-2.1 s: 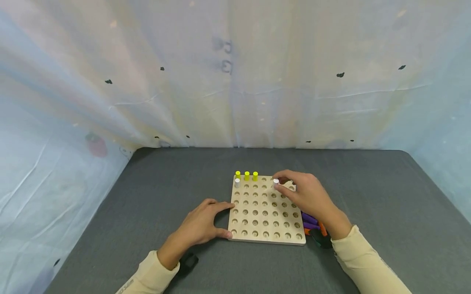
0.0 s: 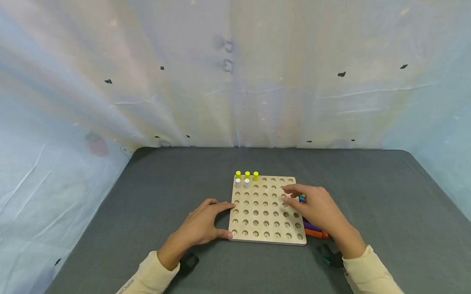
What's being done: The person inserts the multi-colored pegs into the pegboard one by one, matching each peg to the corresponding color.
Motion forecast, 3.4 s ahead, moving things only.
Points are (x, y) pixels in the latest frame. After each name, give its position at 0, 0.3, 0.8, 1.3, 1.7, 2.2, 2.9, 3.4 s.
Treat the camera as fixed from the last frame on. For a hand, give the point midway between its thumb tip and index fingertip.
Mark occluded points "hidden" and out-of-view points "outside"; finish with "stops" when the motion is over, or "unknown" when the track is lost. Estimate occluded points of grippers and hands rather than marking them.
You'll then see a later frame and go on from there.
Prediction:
white peg: hidden (322, 205) (321, 203) (321, 203) (319, 202) (320, 199) (311, 191) (276, 179)

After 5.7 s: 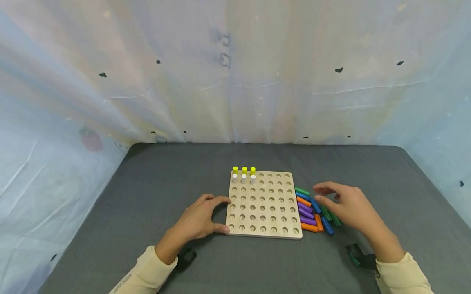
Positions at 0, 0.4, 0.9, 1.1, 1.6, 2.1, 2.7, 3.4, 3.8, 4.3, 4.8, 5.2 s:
green peg: (336, 220) (336, 220) (334, 216) (334, 216) (331, 213) (332, 211) (332, 210) (332, 199) (331, 198) (306, 189) (272, 186) (254, 182)

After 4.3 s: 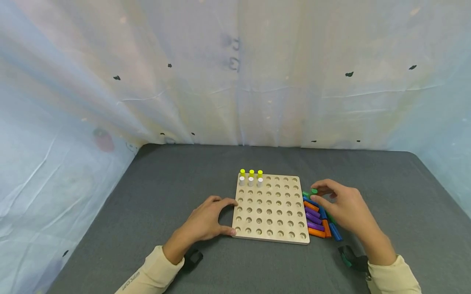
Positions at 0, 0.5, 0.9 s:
green peg: (313, 194) (279, 190) (262, 185)
right hand: (310, 195) (276, 191) (259, 185)

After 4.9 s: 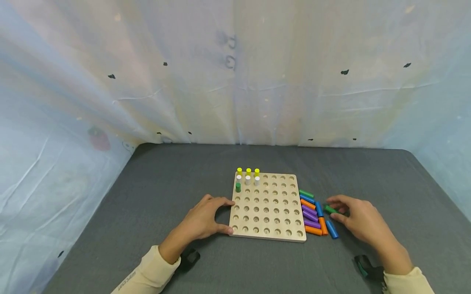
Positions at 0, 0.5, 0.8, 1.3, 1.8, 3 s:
green peg: (330, 210) (329, 202) (313, 193) (274, 184) (253, 185) (247, 188)
right hand: (327, 211) (324, 205) (310, 195) (271, 184) (250, 185) (267, 183)

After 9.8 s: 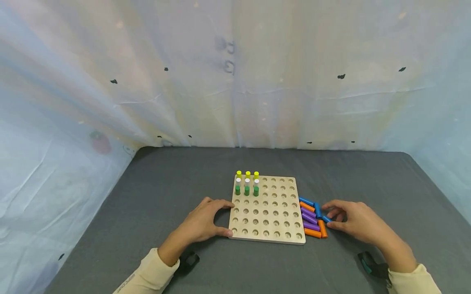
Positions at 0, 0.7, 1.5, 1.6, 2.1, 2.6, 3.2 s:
blue peg: (327, 219) (326, 209) (287, 200) (281, 199) (249, 198) (237, 197) (236, 199)
right hand: (322, 219) (323, 211) (285, 201) (277, 200) (245, 200) (232, 198) (232, 199)

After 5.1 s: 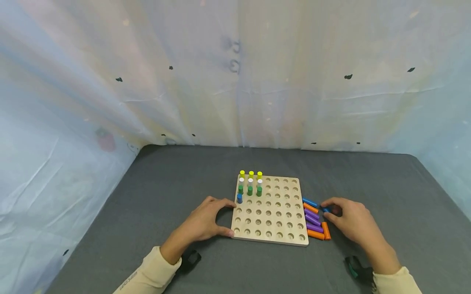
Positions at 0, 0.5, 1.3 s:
blue peg: (325, 210) (325, 214) (289, 192)
right hand: (321, 213) (323, 216) (284, 194)

